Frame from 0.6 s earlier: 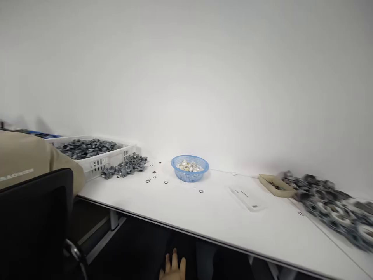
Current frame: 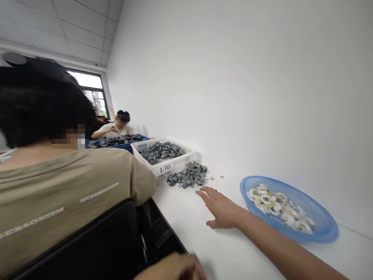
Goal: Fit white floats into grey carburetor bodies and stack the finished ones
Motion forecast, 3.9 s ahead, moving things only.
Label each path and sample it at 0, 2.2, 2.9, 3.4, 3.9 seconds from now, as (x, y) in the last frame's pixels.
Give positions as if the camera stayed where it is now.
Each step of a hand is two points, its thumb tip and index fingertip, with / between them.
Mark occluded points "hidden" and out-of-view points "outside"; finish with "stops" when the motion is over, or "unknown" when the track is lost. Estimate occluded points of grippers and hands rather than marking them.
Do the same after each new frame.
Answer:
grey carburetor body: (174, 180) hidden outside outside outside

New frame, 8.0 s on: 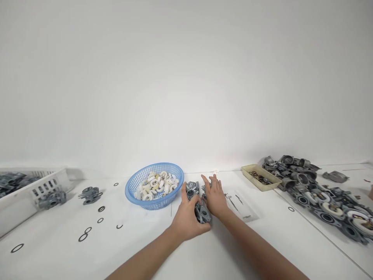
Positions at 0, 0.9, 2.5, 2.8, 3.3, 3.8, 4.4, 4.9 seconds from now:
handful of grey carburetor bodies: (202, 211) (201, 204) (199, 200) stops
grey carburetor body: (52, 200) (52, 200) (51, 202) (50, 204) (55, 201) (56, 190) (180, 220) (178, 218)
grey carburetor body: (90, 195) (90, 195) (84, 192) (78, 194) (78, 192) (79, 190) (188, 242) (193, 235)
left hand: (205, 227)/(200, 209) (203, 209)/(196, 197) (85, 194)/(74, 193) (81, 194)/(69, 194) (79, 190)/(70, 189) (84, 180)/(68, 176) (193, 258)/(188, 230) (180, 227)/(179, 209)

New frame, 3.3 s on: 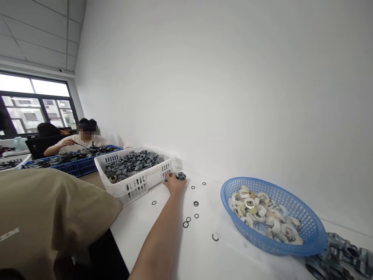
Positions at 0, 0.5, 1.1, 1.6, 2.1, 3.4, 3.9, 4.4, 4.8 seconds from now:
grey carburetor body: (169, 177) (181, 173) outside outside outside hidden hidden hidden hidden
grey carburetor body: (181, 177) (192, 179) outside outside outside outside outside outside outside
left hand: (181, 175)/(177, 172) (195, 171)/(187, 164) outside outside outside outside outside outside outside

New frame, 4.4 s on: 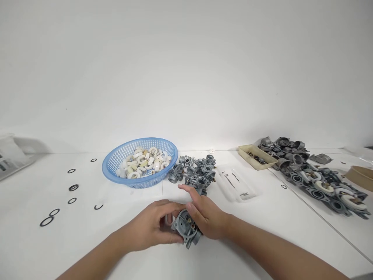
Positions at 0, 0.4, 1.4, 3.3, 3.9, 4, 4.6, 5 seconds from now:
grey carburetor body: (186, 226) (179, 217) (178, 223) hidden (184, 231) (184, 228) (187, 230) (189, 231)
left hand: (184, 245)/(186, 218) (183, 230)/(166, 219) (182, 247)/(181, 208) unknown
right hand: (186, 205)/(179, 188) (185, 200)/(180, 196) (186, 217)/(179, 204) (218, 177)/(220, 174) (223, 179)/(225, 179) (227, 177)/(226, 177) (195, 219)/(190, 210) (197, 220)/(192, 206)

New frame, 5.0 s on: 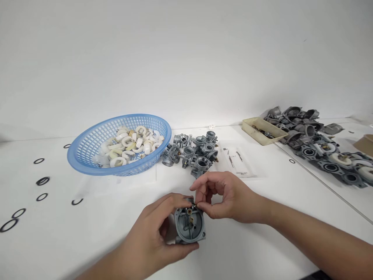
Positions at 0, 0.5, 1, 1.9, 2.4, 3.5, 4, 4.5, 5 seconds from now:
white horseshoe float: hidden hidden hidden hidden hidden hidden (172, 195) (190, 227) (198, 247)
left hand: (193, 244)/(194, 208) (195, 243)/(193, 210) (193, 242)/(191, 211) (192, 240)/(189, 212) (191, 241)/(190, 211) (149, 145)/(147, 140) (169, 197)/(169, 193) (170, 225)/(186, 233) (194, 264)/(200, 245)
right hand: (199, 212)/(192, 194) (196, 211)/(197, 201) (196, 211)/(197, 203) (193, 202)/(196, 203) (191, 202)/(195, 204) (193, 211)/(191, 208) (200, 199)/(197, 177) (197, 222)/(193, 215) (197, 224)/(191, 226)

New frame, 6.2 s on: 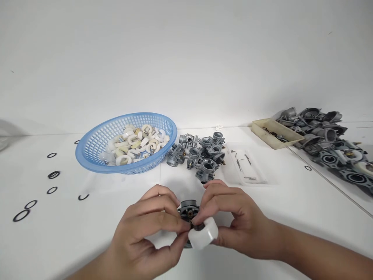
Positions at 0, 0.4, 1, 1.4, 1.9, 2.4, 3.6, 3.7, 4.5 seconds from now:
grey carburetor body: (188, 218) (188, 218) (188, 218) (188, 218) (190, 222) (191, 224) (195, 241) stops
white horseshoe float: (203, 233) (202, 247) (195, 238) (196, 229) (193, 225) (192, 225) (196, 239) stops
left hand: (183, 224)/(193, 233) (203, 256)/(190, 227) (198, 254)/(197, 233) (188, 235)/(199, 233) (191, 233)/(199, 232) (189, 238)/(193, 219) (187, 250)/(196, 233) (187, 250)/(195, 235) (181, 245)/(200, 236)
right hand: (199, 243)/(195, 226) (203, 226)/(196, 226) (195, 231)/(198, 221) (201, 274)/(197, 211) (194, 253)/(197, 183) (197, 254)/(195, 193) (202, 224)/(206, 221) (201, 225)/(206, 221) (202, 228)/(208, 223)

